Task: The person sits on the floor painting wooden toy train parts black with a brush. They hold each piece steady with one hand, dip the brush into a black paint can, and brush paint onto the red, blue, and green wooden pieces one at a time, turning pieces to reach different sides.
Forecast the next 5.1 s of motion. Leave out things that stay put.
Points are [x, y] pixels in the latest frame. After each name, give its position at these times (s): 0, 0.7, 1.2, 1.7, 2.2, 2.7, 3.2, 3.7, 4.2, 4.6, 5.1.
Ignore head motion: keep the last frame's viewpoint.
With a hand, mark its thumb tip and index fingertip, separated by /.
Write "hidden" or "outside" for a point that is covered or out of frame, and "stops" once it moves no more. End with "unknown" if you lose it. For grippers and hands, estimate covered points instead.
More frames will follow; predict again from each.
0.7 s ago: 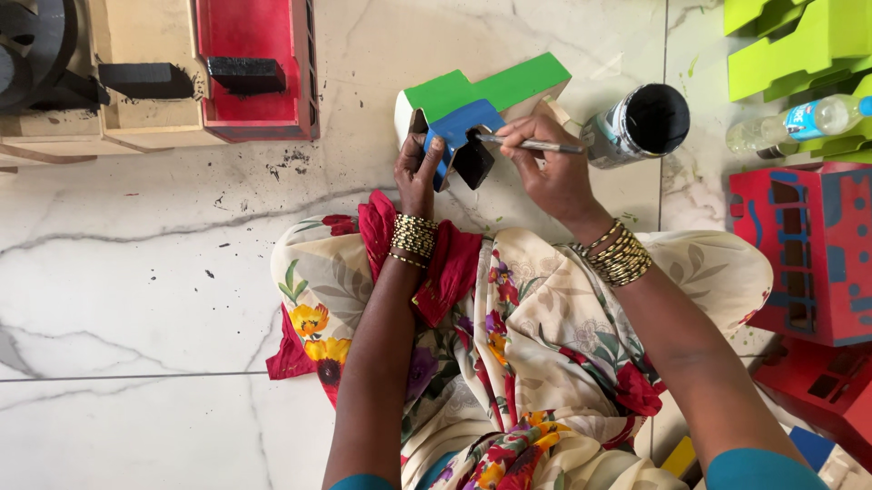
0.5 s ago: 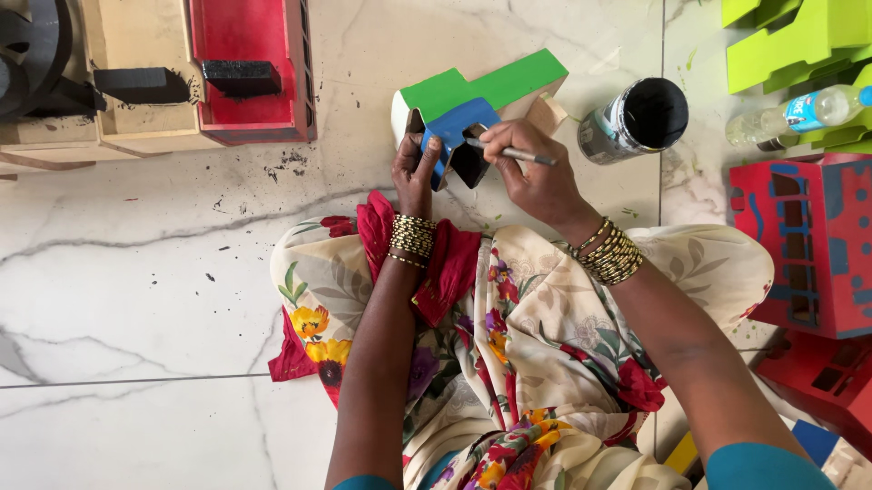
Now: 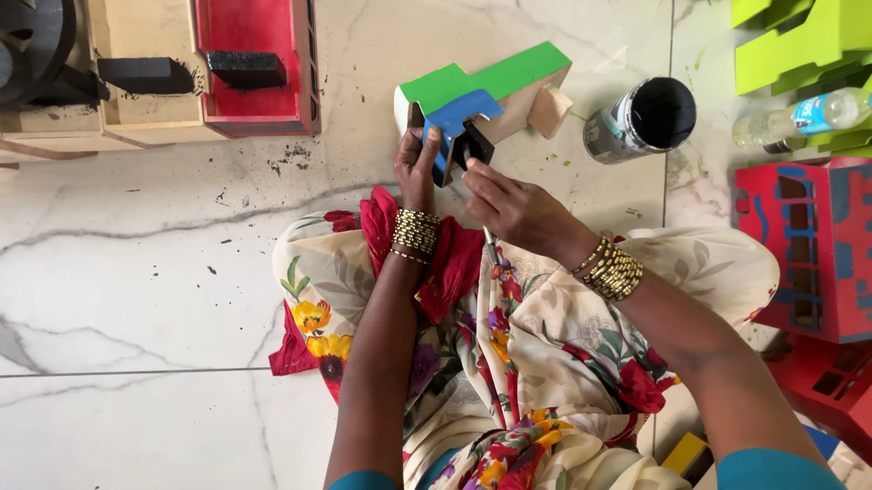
thin paintbrush: [476, 188] [495, 210] [543, 167] [545, 179] [547, 162] [539, 181] [531, 184] [533, 179] [544, 163] [523, 179] [526, 178]
left hand: [433, 127]/[436, 134] [422, 119]/[427, 136] [431, 127]/[435, 134] [435, 136]/[435, 151] [432, 142]/[427, 159] [433, 146]/[423, 164] [437, 149]/[430, 162] [438, 150]/[432, 161] [436, 151]/[431, 160] [436, 145]/[430, 159] [440, 141]/[433, 159]
right hand: [481, 203]/[483, 199] [493, 208]/[494, 206] [525, 167]/[528, 166] [527, 180]/[530, 179] [520, 162]/[525, 161] [516, 182]/[520, 180] [507, 182]/[514, 184] [516, 177]/[519, 178] [523, 165]/[529, 162] [513, 180]/[516, 177] [515, 175]/[517, 173]

